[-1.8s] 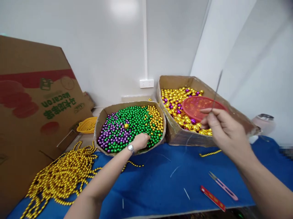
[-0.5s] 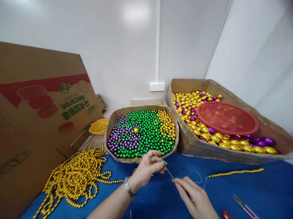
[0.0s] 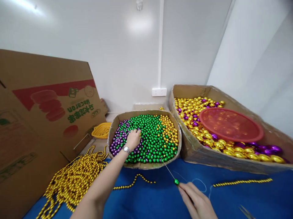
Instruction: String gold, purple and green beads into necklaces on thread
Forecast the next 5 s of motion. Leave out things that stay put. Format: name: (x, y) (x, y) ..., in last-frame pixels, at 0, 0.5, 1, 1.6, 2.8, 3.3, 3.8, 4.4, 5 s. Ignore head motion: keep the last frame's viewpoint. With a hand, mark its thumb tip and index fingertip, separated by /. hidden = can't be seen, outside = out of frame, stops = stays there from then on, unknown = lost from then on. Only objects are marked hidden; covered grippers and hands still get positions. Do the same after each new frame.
long threading needle: (170, 172) (170, 174) (171, 176) (172, 177) (172, 180) (172, 171) (171, 172) (169, 174) (171, 186)
small green bead: (177, 182) (176, 183) (176, 184) (178, 185) (178, 186) (181, 184) (180, 185) (178, 186) (179, 192)
large gold bead: (138, 131) (156, 152) (161, 159) (163, 163) (161, 167) (174, 175) (173, 176) (171, 177) (173, 188)
small purple bead: hidden hidden hidden hidden hidden hidden hidden (157, 159) (168, 182)
left hand: (144, 135)/(144, 131) (154, 149)/(155, 149) (161, 159)/(160, 154) (163, 162)/(162, 157) (163, 168)/(161, 161) (151, 155)/(152, 152) (143, 144)/(145, 143) (156, 157)/(158, 157) (167, 178)/(167, 178)
right hand: (183, 190)/(177, 185) (181, 192)/(175, 186) (182, 191)/(175, 186) (183, 192)/(176, 187) (184, 195)/(177, 188) (187, 195)/(181, 187) unknown

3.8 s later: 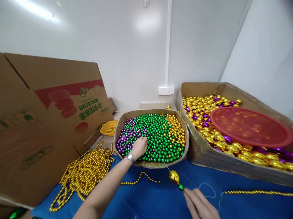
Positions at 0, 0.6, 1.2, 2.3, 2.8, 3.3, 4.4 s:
long threading needle: (175, 173) (173, 175) (175, 187) hidden (151, 210) (158, 204) (161, 198)
small green bead: (184, 188) (182, 189) (182, 195) hidden (218, 218) stops
large gold bead: (177, 177) (175, 178) (177, 189) hidden outside stops
small purple bead: hidden (160, 158) (172, 183) hidden (184, 218) hidden hidden
large green bead: hidden hidden hidden hidden (78, 208) (139, 181) (161, 202)
left hand: (148, 143)/(149, 142) (160, 157)/(161, 156) (171, 178)/(171, 178) outside (77, 213)/(84, 194) (138, 183)/(137, 170) (161, 214)/(157, 183)

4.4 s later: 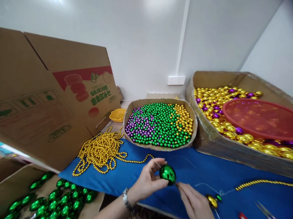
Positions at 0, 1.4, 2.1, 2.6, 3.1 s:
long threading needle: (167, 173) (186, 162) (182, 167) (190, 165) (197, 154)
large green bead: (168, 175) (189, 167) (183, 170) (187, 174) hidden
small gold bead: hidden (177, 143) (177, 155) hidden hidden
left hand: (168, 183)/(164, 161) (177, 140)/(177, 140) (178, 156)/(176, 150) (186, 161)/(187, 162) (203, 191)/(206, 175)
right hand: (181, 190)/(173, 183) (200, 184)/(191, 176) (193, 187)/(186, 180) (193, 176)/(189, 164) (202, 162)/(193, 160)

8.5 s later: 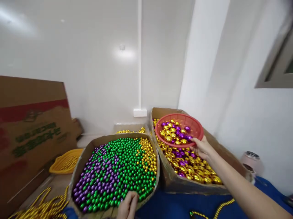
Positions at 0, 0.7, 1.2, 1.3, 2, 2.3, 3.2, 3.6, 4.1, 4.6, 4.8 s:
long threading needle: hidden (139, 184) (139, 184) (139, 184) hidden hidden (136, 196) (148, 209) (179, 180) (165, 189) (164, 188)
red plastic basket: (179, 130) (158, 134) (141, 137) (141, 136) (147, 130) (189, 121) (208, 153) stops
batch of large gold and purple beads: (175, 133) (148, 152) (122, 170) (121, 172) (121, 175) stops

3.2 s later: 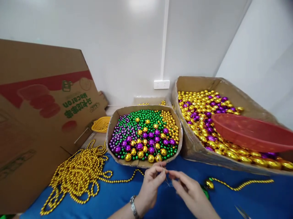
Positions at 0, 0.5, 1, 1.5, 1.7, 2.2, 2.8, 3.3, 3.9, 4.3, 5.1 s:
long threading needle: (159, 158) (169, 169) (209, 153) (188, 158) (187, 157) (185, 161) (174, 165) (173, 165) (173, 166) (177, 162) (178, 162)
large purple bead: hidden hidden hidden hidden hidden (169, 139) (158, 144) (157, 146) (164, 154) (180, 168) (182, 169)
left hand: (166, 172)/(166, 174) (165, 169)/(169, 170) (163, 158)/(161, 156) (160, 156)/(164, 149) (165, 151)/(167, 144) (169, 138)/(171, 135) (155, 140)/(158, 138) (154, 142)/(158, 140) (166, 155)/(166, 148) (171, 154)/(172, 149) (168, 143)/(168, 141)
right hand: (174, 179)/(168, 174) (176, 182)/(172, 181) (209, 169)/(204, 167) (195, 174)/(190, 171) (194, 172)/(189, 169) (193, 177)/(189, 173) (187, 181)/(182, 176) (186, 182)/(181, 177) (182, 179)/(178, 177) (186, 178)/(183, 175) (190, 181)/(186, 179)

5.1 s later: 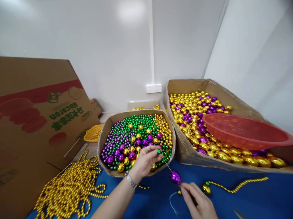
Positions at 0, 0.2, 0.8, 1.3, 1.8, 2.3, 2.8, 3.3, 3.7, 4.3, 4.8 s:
long threading needle: (170, 170) (169, 170) (168, 172) (167, 171) (172, 167) (168, 169) (167, 172) (167, 174) (166, 175) (164, 175) (162, 175)
large purple bead: (175, 177) (173, 178) (172, 179) (171, 177) (176, 175) (173, 177) (172, 179) (171, 180) (170, 181) (168, 182) (167, 182)
small green bead: (159, 151) (157, 153) (153, 153) (158, 157) (171, 167) (167, 169) (166, 171) (165, 173) (164, 173) (163, 174) (161, 174)
large gold bead: hidden hidden hidden hidden (161, 153) (152, 154) (151, 156) (157, 164) (158, 165) (156, 166) (154, 166)
left hand: (158, 151)/(160, 148) (156, 152)/(157, 149) (152, 150)/(155, 150) (157, 154)/(160, 153) (162, 155)/(163, 151) (150, 151)/(154, 147) (150, 151)/(153, 151) (159, 164)/(159, 158) (160, 166)/(159, 158) (128, 140)/(130, 140) (139, 148)/(141, 146)
right hand: (183, 190)/(180, 187) (181, 190)/(178, 188) (180, 191)/(176, 188) (181, 190)/(177, 186) (184, 188)/(181, 186) (180, 190)/(176, 186) (181, 193)/(177, 188) (179, 192)/(176, 187) (178, 191)/(176, 181) unknown

